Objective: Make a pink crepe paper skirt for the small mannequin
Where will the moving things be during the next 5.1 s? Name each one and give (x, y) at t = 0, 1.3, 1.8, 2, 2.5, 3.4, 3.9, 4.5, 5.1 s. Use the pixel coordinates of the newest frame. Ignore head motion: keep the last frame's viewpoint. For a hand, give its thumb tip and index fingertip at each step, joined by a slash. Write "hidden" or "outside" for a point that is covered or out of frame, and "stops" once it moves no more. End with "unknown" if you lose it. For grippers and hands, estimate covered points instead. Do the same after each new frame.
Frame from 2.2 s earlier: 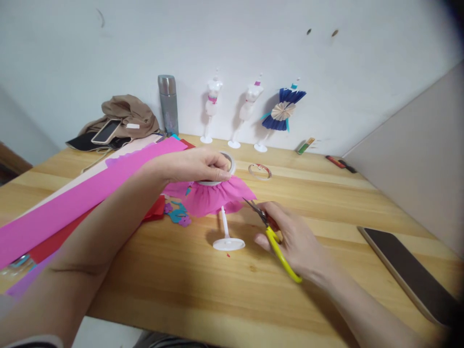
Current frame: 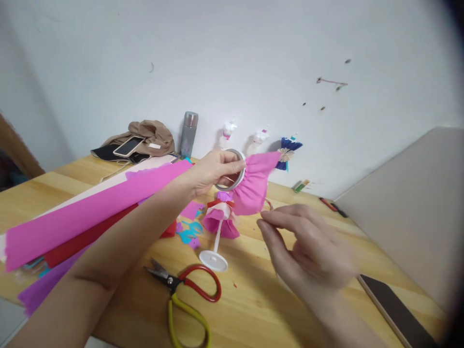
pleated pink crepe paper skirt: (255, 181) (262, 195) (268, 205) (271, 212) (278, 217) (289, 213) (278, 225) (258, 196) (269, 219)
white tape roll: (230, 170) (239, 197) (239, 197) (239, 198) (239, 201) (243, 202) (260, 188) (267, 190) (276, 193)
left hand: (255, 165)/(239, 172) (252, 181)/(252, 189) (263, 185)/(252, 197) (262, 190)/(249, 199) (265, 205)/(255, 211) (234, 211)/(253, 192) (248, 200)/(247, 204) (259, 197)/(258, 193) (261, 212)/(264, 216)
right hand: (264, 220)/(257, 221) (256, 208)/(257, 217) (271, 206)/(276, 214) (274, 206)/(278, 213) (275, 202)/(283, 208) (293, 195)/(301, 199) (281, 209)/(289, 220) (281, 208)/(283, 218) (308, 185)/(283, 193)

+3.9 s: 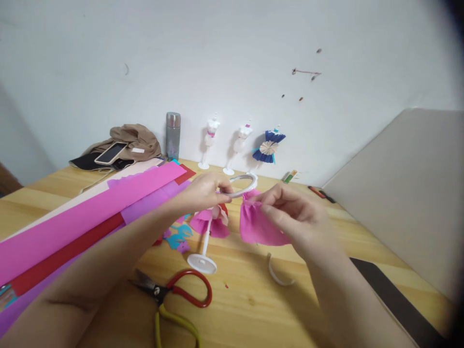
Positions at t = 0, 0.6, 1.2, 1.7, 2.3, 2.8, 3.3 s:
pleated pink crepe paper skirt: (260, 220) (240, 192) (252, 215) (263, 201) (255, 206) (263, 218) (249, 199)
white tape roll: (241, 185) (248, 186) (256, 188) (275, 175) (265, 179) (266, 186) (258, 167)
left hand: (231, 198)/(231, 202) (241, 193)/(239, 190) (244, 209)/(247, 212) (254, 193)/(244, 195) (244, 199)/(246, 202) (255, 217)/(253, 219) (243, 186)/(247, 192)
right hand: (259, 204)/(267, 215) (258, 203)/(260, 213) (283, 177)/(262, 187) (287, 174)/(285, 183) (281, 176)/(272, 181) (280, 176)/(271, 184) (249, 193)/(255, 206)

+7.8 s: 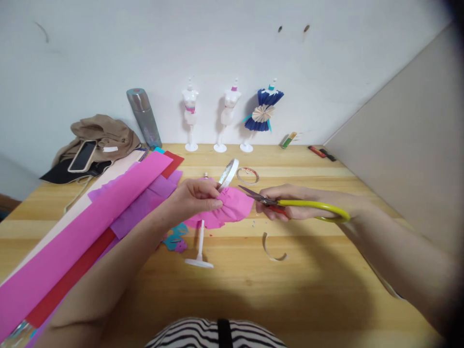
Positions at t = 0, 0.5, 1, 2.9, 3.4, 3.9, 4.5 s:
scissors with red and yellow handles: (283, 204) (278, 203) (275, 202) hidden (268, 202) (282, 207) (285, 213)
left hand: (227, 209)/(222, 202) (228, 208)/(222, 203) (227, 209)/(220, 203) (229, 214)/(226, 216) (229, 214)/(225, 214) (228, 211)/(226, 206) (226, 208)/(222, 202)

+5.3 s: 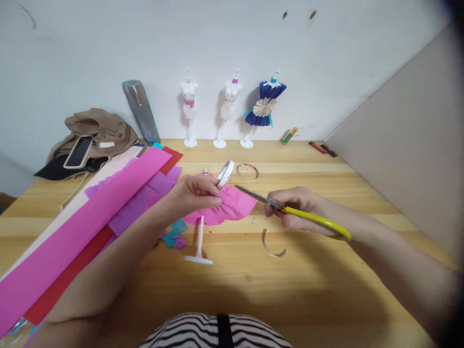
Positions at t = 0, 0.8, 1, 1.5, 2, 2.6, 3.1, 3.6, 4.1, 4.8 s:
pleated pink crepe paper skirt: (232, 205) (232, 204) (232, 205) (232, 205) (234, 209) (218, 198) (238, 226) (234, 218) (228, 219) (231, 252)
white tape roll: (225, 175) (225, 174) (224, 174) (224, 174) (226, 177) (210, 157) (234, 180) (230, 179) (227, 174) (250, 219)
scissors with red and yellow handles: (286, 210) (286, 214) (286, 213) (288, 209) (282, 212) (270, 269) (245, 261) stops
left hand: (226, 205)/(222, 199) (225, 204)/(223, 199) (225, 203)/(222, 198) (225, 205)/(222, 200) (227, 210)/(224, 211) (207, 199)/(209, 196) (224, 224)/(227, 228) (224, 218)/(228, 222) (217, 216)/(219, 221) (224, 246)/(221, 255)
right hand: (277, 224)/(275, 222) (270, 228)/(278, 224) (270, 227)/(280, 224) (277, 220)/(278, 221) (277, 224)/(268, 222) (276, 276)/(250, 252) (247, 233)/(244, 232) (233, 210)/(246, 220) (257, 205)/(258, 210) (272, 217)/(261, 227)

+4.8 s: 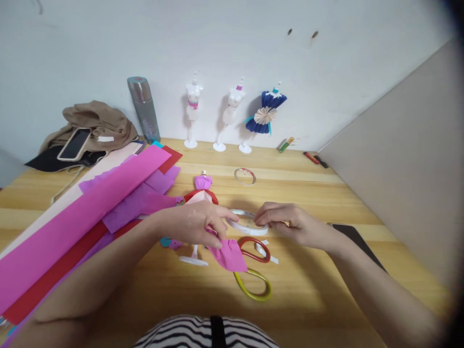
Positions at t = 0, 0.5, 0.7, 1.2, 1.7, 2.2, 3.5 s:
pleated pink crepe paper skirt: (228, 253) (214, 222) (215, 217) (230, 204) (238, 191) (240, 188) (248, 189)
white tape roll: (247, 222) (256, 209) (246, 206) hidden hidden hidden hidden
left hand: (222, 247)/(218, 255) (211, 217)/(206, 217) (220, 209)/(216, 211) (216, 178)/(230, 192) (212, 173)/(222, 194) (211, 177)/(225, 193) (213, 178)/(227, 217)
right hand: (269, 221)/(257, 231) (270, 211)/(256, 208) (251, 213)/(241, 199) (226, 212)/(218, 207) (234, 192)/(235, 192) (237, 183)/(237, 183) (248, 174)/(249, 174)

